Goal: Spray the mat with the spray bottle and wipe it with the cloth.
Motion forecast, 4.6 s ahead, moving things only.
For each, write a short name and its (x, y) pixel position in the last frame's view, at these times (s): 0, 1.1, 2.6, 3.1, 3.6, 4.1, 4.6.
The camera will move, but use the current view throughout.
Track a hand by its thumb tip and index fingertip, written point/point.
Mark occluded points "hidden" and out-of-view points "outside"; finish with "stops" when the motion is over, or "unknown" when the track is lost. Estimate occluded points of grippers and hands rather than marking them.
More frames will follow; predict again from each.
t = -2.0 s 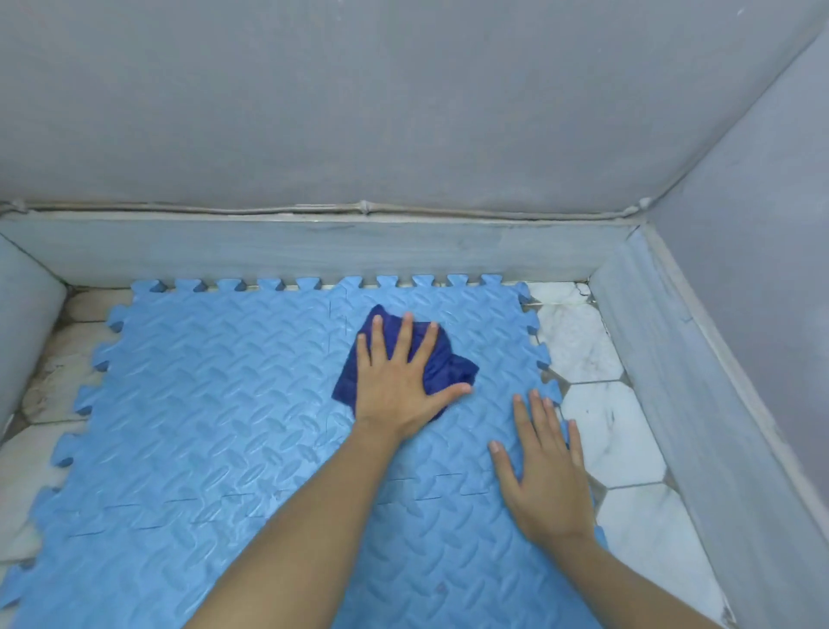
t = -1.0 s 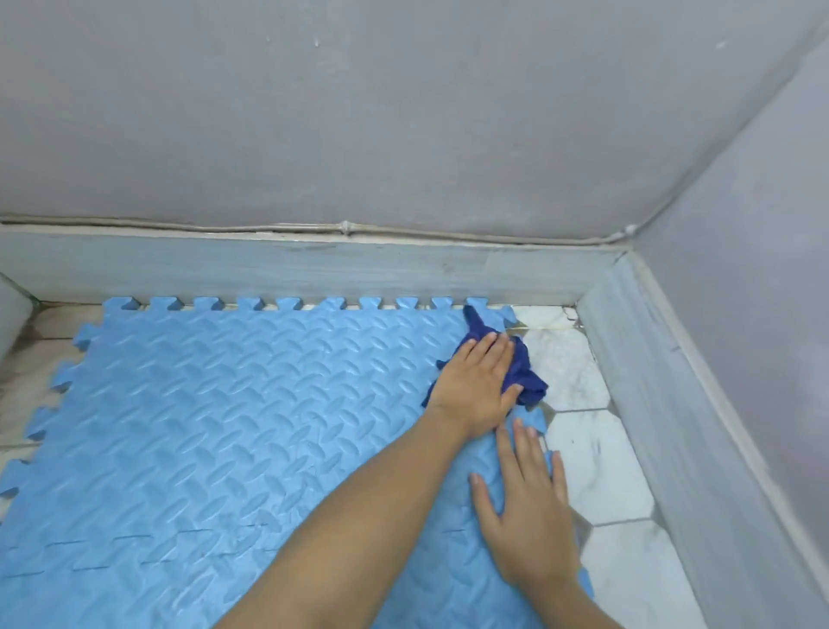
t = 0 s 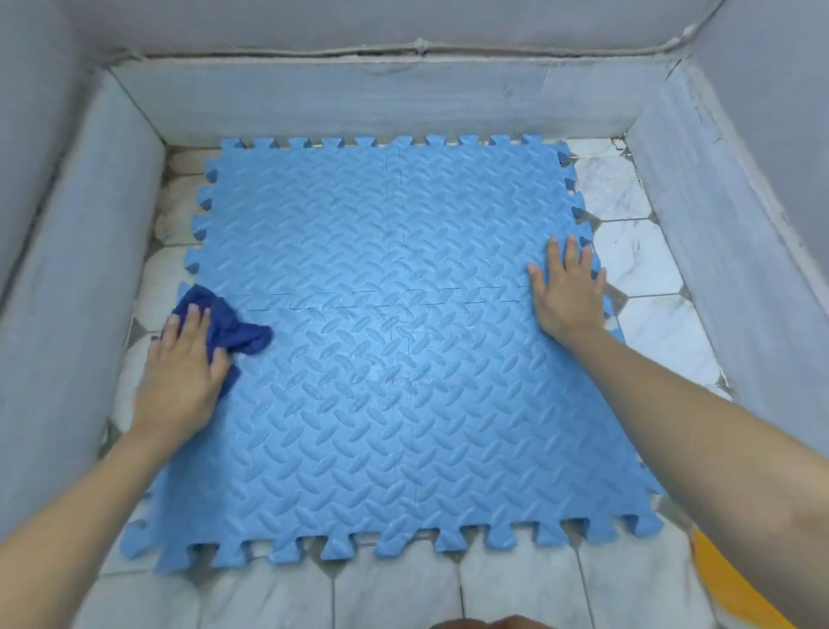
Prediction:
dark blue cloth: (218, 335) (522, 329) (400, 316) (562, 411) (647, 537) stops
left hand: (216, 353)/(198, 334) (551, 329)/(563, 302) (447, 361)/(442, 323) (600, 469)/(619, 429) (775, 622)/(773, 533) outside/(812, 370) (564, 176)/(521, 56)
right hand: (534, 266)/(556, 243) (625, 406)/(628, 366) (641, 415)/(667, 384) (706, 590)/(742, 539) outside outside outside

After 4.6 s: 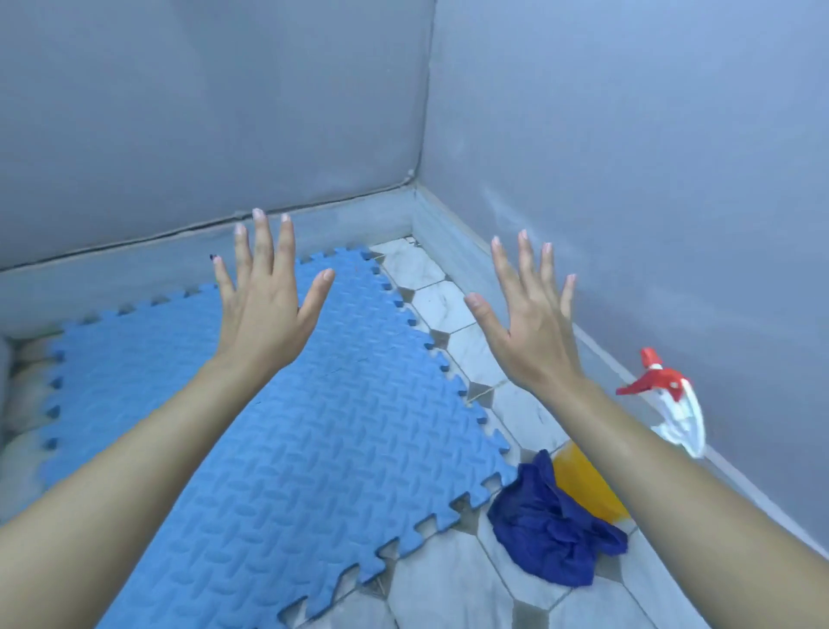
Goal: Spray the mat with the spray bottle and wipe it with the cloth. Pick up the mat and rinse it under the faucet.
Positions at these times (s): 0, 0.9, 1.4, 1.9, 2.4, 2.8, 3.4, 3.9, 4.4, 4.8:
blue interlocking foam mat: (259, 421) (270, 391) (208, 202) (232, 192) (245, 199) (246, 190) (250, 170) (231, 222) (246, 219) (262, 208)
left hand: (327, 272)/(283, 220) (115, 394)/(58, 446) outside (39, 187)/outside (43, 187)/outside (39, 188)/outside (70, 177)/(8, 164) outside (58, 201)/(29, 185) (49, 177)/(5, 171)
right hand: (474, 292)/(499, 239) (372, 290)/(409, 302) (372, 123)/(383, 136) outside outside outside (426, 107)/(465, 118) (99, 81)/(129, 36) (271, 64)/(289, 26) (189, 344)/(152, 321)

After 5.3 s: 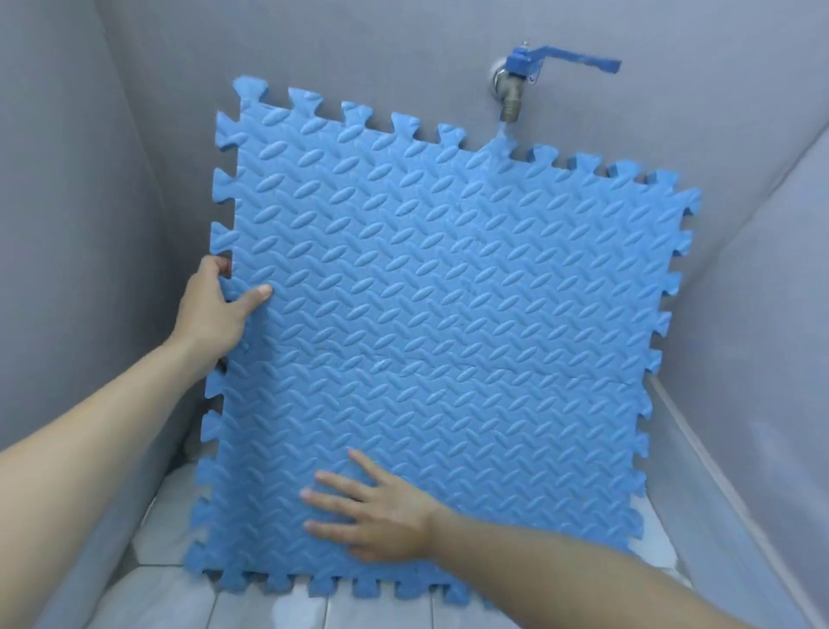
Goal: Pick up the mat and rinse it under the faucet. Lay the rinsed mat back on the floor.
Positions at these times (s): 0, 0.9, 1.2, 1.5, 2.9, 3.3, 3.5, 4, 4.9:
blue interlocking foam mat: (453, 367) (457, 359) (458, 363) (476, 363) (469, 369) (446, 385) (464, 340) hidden hidden
left hand: (272, 280)/(242, 268) (299, 282)/(260, 268) (292, 283)/(253, 267) (291, 281)/(255, 253) (327, 358)/(247, 254) (248, 415)/(86, 268) (166, 359)/outside unknown
right hand: (352, 529)/(319, 504) (421, 307)/(416, 262) (527, 289)/(568, 238) (516, 163)/(568, 53) (621, 352)/(673, 339) (624, 371)/(695, 357) (698, 378)/(777, 347) unknown

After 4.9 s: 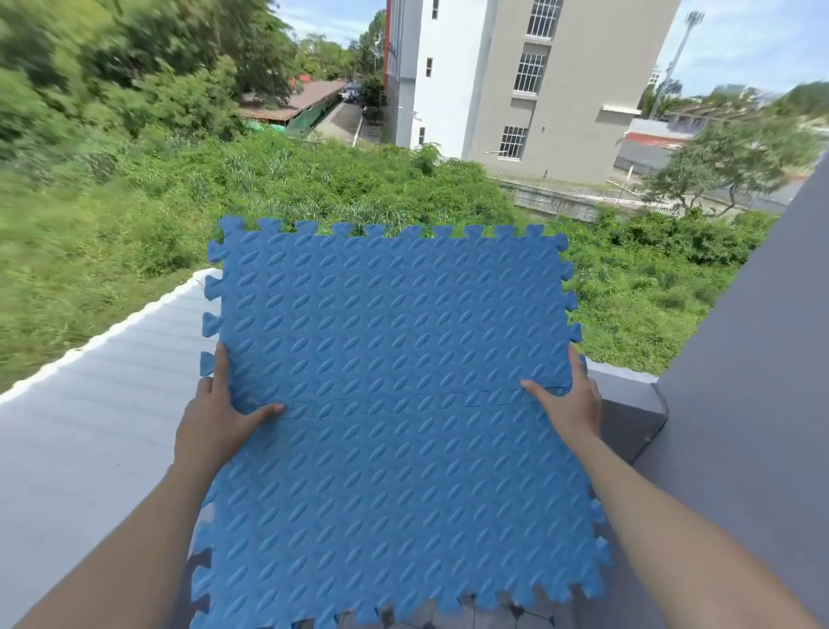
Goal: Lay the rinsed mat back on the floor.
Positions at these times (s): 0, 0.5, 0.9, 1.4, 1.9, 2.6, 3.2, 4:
blue interlocking foam mat: (404, 406) (357, 465) (351, 538) (418, 565) (467, 578) outside outside outside
left hand: (288, 403)/(218, 340) (200, 507)/(131, 480) (198, 617)/(104, 593) outside outside outside outside unknown
right hand: (524, 379)/(570, 347) (478, 402)/(492, 378) (470, 444)/(477, 423) (512, 467)/(518, 442) (558, 482)/(562, 457) (554, 539)/(557, 523) outside outside

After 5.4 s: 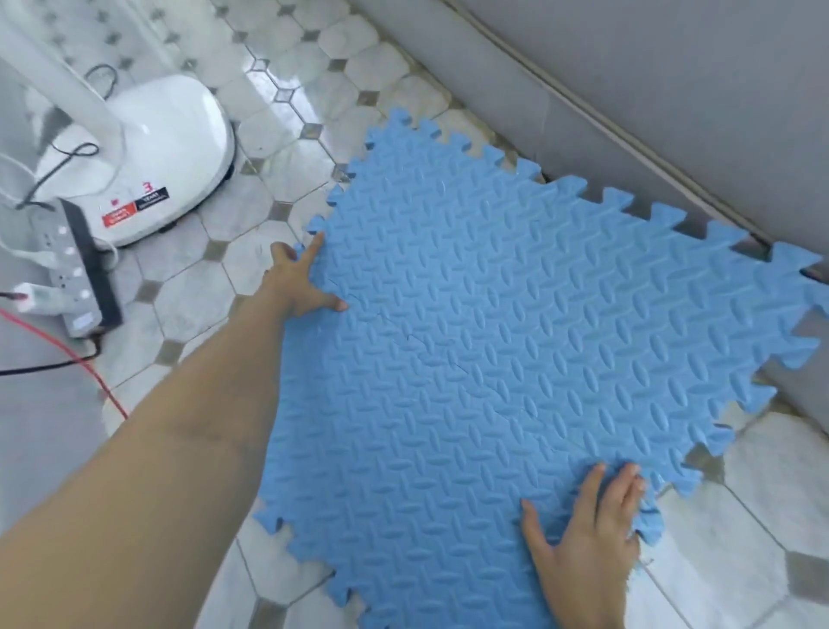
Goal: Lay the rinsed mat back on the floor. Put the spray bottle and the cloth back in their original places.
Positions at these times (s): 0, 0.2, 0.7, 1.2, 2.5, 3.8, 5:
blue interlocking foam mat: (447, 370) (456, 370) (417, 350) (417, 357) (417, 357) hidden hidden
left hand: (347, 303)/(317, 238) (349, 300)/(338, 264) (367, 304)/(337, 282) (389, 352)/(361, 298) unknown
right hand: (530, 491)/(589, 470) (515, 493)/(564, 446) (451, 481)/(509, 437) (504, 483)/(524, 417) unknown

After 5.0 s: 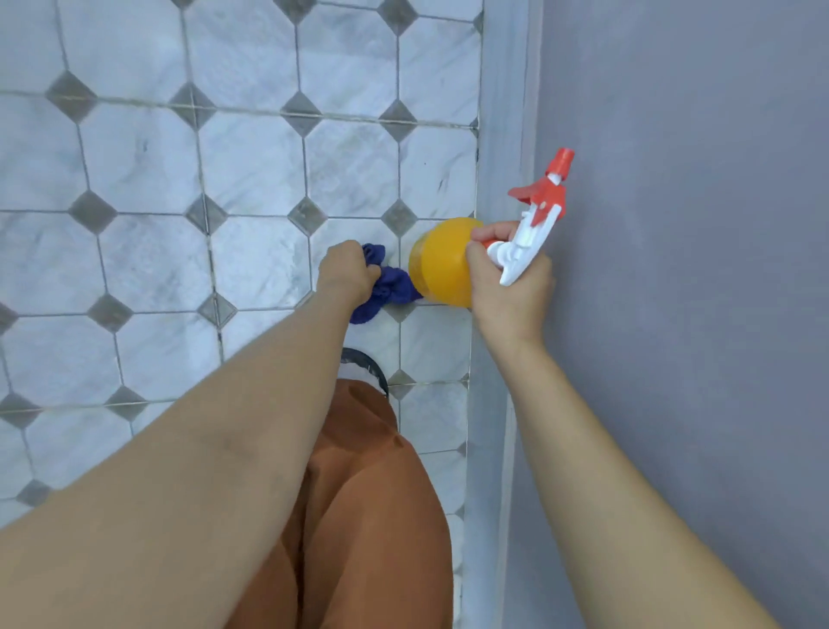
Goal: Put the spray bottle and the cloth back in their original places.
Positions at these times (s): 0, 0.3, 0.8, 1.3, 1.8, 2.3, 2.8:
dark blue cloth: (380, 285) (307, 233) hidden hidden hidden hidden hidden
orange spray bottle: (466, 257) (529, 254) hidden hidden hidden hidden hidden
left hand: (367, 263)/(354, 257) (299, 213)/(288, 208) unknown
right hand: (477, 246)/(477, 234) (566, 220)/(560, 206) unknown

